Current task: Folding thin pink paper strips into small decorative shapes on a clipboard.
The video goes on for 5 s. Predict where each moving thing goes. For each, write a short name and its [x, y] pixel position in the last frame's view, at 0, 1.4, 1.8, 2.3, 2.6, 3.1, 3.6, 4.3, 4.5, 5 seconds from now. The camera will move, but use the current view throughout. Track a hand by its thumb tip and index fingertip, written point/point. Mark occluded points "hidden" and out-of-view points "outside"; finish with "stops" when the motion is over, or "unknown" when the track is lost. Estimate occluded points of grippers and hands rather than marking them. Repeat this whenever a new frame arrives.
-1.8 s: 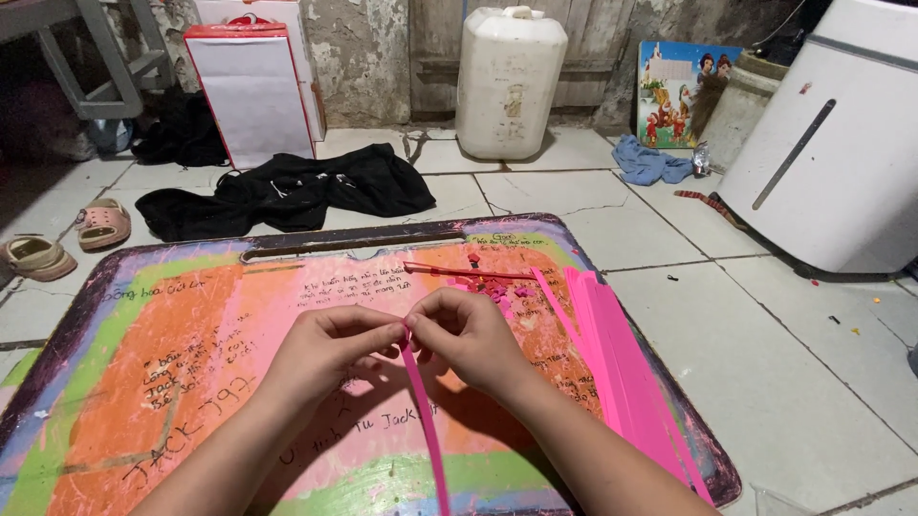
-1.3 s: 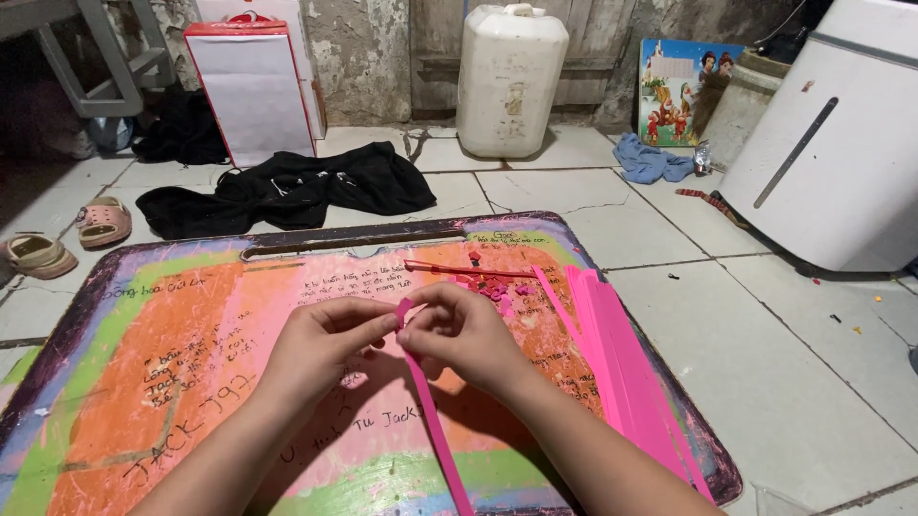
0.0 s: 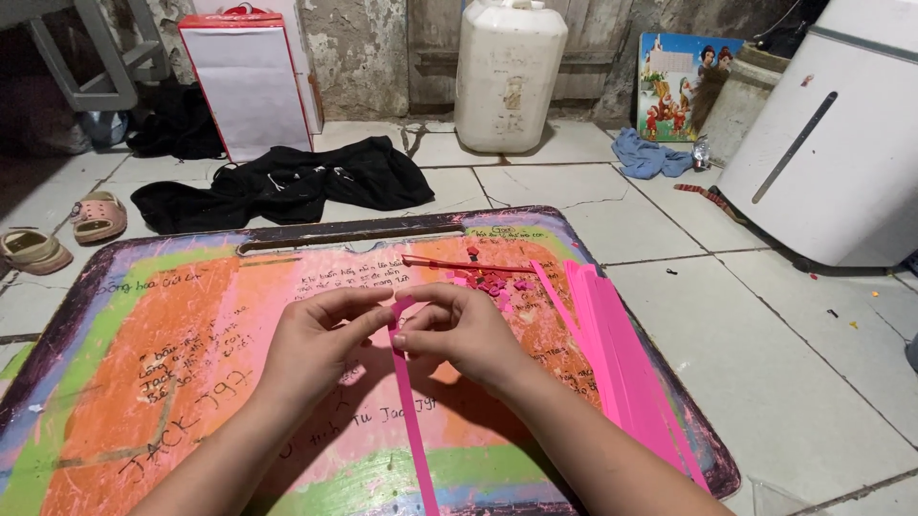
pink paper strip folded into a star: [406, 394] [412, 400] [405, 399] [423, 392] [424, 392] [421, 400] [423, 396] [410, 364] [410, 364] [395, 387]
left hand: [395, 318]/[389, 295] [392, 324]/[390, 317] [391, 315]/[389, 304] [398, 322]/[396, 310] [396, 326]/[395, 314] [398, 333]/[398, 324] [394, 320]/[395, 307] [387, 316]/[394, 306] [384, 316]/[391, 310] [392, 336]/[395, 338]
right hand: [402, 343]/[401, 298] [414, 315]/[409, 309] [399, 343]/[394, 298] [409, 326]/[408, 322] [410, 327]/[409, 322] [417, 318]/[414, 314] [402, 340]/[399, 298] [405, 332]/[401, 317] [410, 325]/[408, 323] [414, 331]/[409, 326]

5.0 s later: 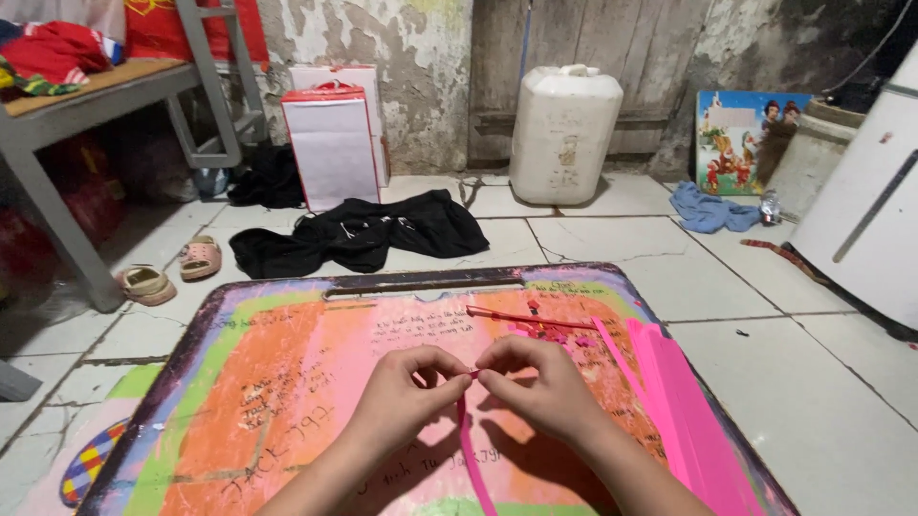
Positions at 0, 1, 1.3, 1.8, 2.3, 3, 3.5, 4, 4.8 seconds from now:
pink paper strip folded into a star: [466, 434] [486, 435] [497, 431] [511, 420] [493, 428] [458, 440] [484, 442] [514, 443] [491, 435]
left hand: [465, 383]/[467, 385] [473, 382]/[480, 381] [470, 382]/[478, 381] [466, 382]/[473, 380] [459, 377]/[455, 369] [471, 382]/[473, 377] [479, 380]/[475, 358] [475, 393]/[486, 381] [463, 372]/[473, 369]
right hand: [486, 379]/[481, 374] [490, 384]/[486, 390] [488, 379]/[486, 380] [478, 382]/[481, 374] [481, 388]/[475, 396] [481, 384]/[480, 381] [487, 378]/[488, 383] [497, 385]/[496, 389] [485, 384]/[476, 373]

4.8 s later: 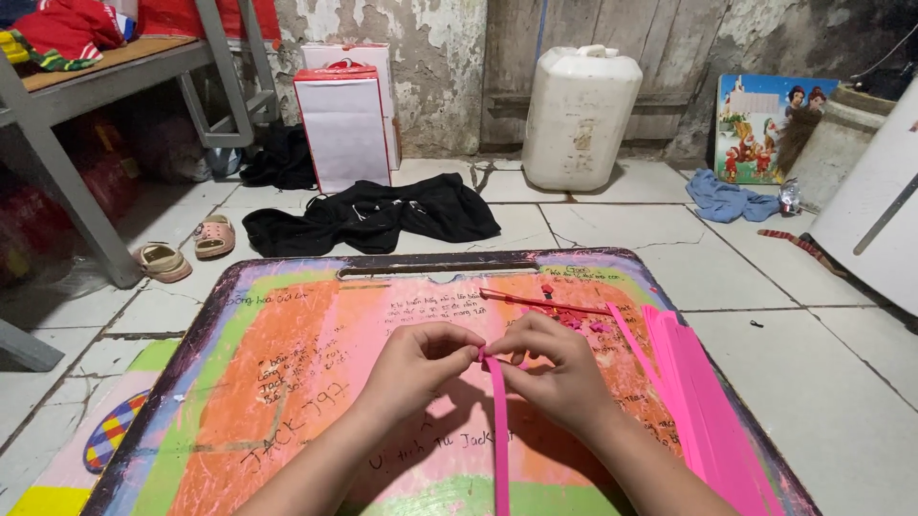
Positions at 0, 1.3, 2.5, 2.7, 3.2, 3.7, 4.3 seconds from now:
pink paper strip folded into a star: [499, 416] [521, 423] [517, 443] [520, 441] [513, 417] [513, 412] [509, 384]
left hand: [472, 354]/[482, 351] [477, 367]/[470, 351] [488, 391]/[497, 373] [492, 408]/[499, 387] [477, 370]/[478, 359] [475, 368]/[481, 365] [475, 359]/[474, 346]
right hand: [494, 366]/[485, 355] [497, 388]/[494, 385] [499, 391]/[502, 391] [503, 397]/[503, 397] [498, 383]/[489, 370] [501, 375]/[491, 376] [495, 373]/[487, 366]

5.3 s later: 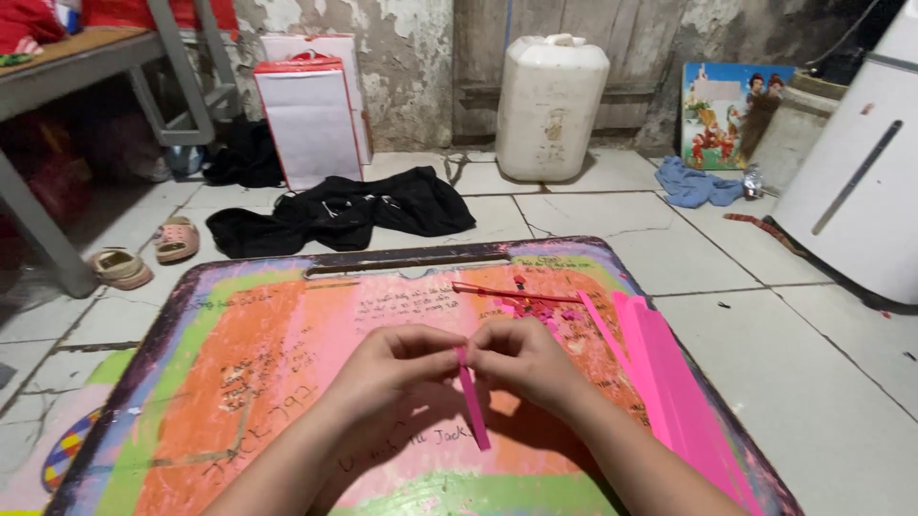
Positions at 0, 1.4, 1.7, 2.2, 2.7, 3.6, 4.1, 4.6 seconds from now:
pink paper strip folded into a star: [470, 394] [477, 386] [475, 361] [474, 386] [459, 364] [473, 387] [459, 360] [461, 370]
left hand: [457, 363]/[460, 346] [442, 351]/[448, 350] [443, 354]/[451, 354] [442, 357]/[446, 349] [454, 356]/[457, 338] [458, 375]/[462, 355] [440, 353]/[448, 349] [439, 353]/[441, 343]
right hand: [468, 364]/[468, 367] [462, 368]/[452, 354] [463, 360]/[459, 352] [469, 367]/[456, 371] [464, 363]/[461, 354] [466, 368]/[468, 369] [458, 364]/[452, 355] [471, 357]/[457, 352]

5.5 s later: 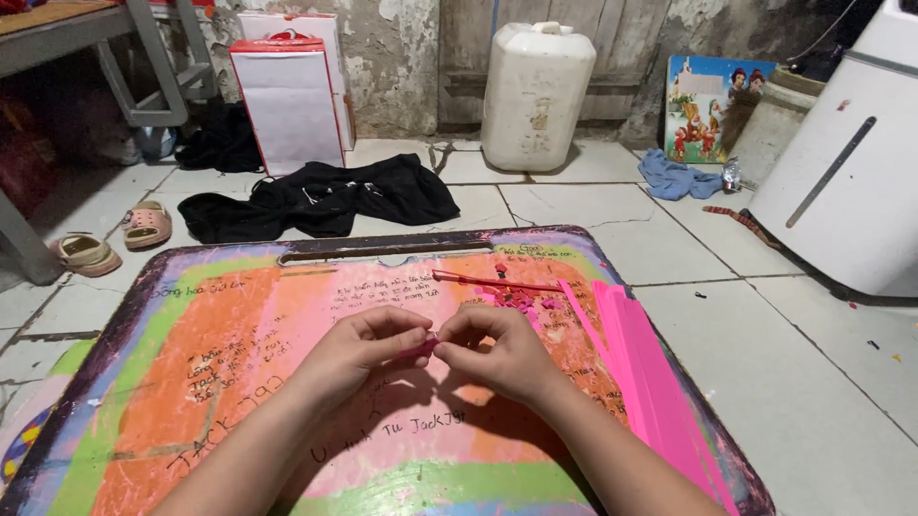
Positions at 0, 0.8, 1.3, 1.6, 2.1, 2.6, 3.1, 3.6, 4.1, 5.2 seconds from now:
pink paper strip folded into a star: [423, 348] [444, 375] [440, 368] [435, 355] [433, 335] [442, 331] [440, 327] [439, 340] [436, 339] [440, 387]
left hand: [423, 338]/[424, 326] [433, 366]/[451, 356] [436, 351]/[446, 345] [424, 348]/[430, 347] [422, 335]/[429, 334] [430, 342]/[437, 338] [427, 340]/[437, 331] [431, 352]/[439, 332] [431, 350]/[441, 330] [434, 397]/[430, 382]
right hand: [440, 352]/[438, 345] [456, 367]/[456, 370] [449, 364]/[450, 367] [453, 352]/[446, 343] [439, 351]/[433, 340] [448, 338]/[446, 335] [448, 331]/[453, 343] [448, 342]/[447, 346] [448, 338]/[444, 348] [446, 391]/[453, 392]

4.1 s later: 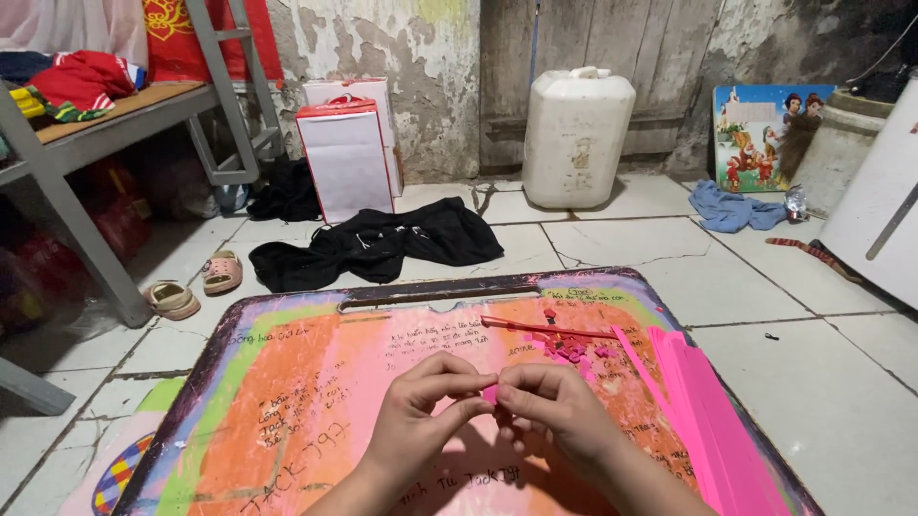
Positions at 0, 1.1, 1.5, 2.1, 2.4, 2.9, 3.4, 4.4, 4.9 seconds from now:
pink paper strip folded into a star: [491, 394] [496, 446] [486, 406] [492, 395] [550, 480] outside [532, 426] [487, 386] [485, 389]
left hand: [486, 407]/[496, 386] [490, 457]/[485, 440] [486, 421]/[473, 413] [481, 420]/[484, 399] [480, 415]/[488, 398] outside/[556, 491] [524, 429]/[532, 425] [481, 390]/[483, 380] [475, 391]/[474, 382]
right hand: [503, 393]/[498, 403] [503, 450]/[509, 451] [500, 419]/[493, 409] [501, 401]/[500, 390] [496, 408]/[496, 395] [524, 372]/[519, 370] [504, 387]/[498, 384] [497, 396]/[497, 382] [495, 392]/[496, 379]

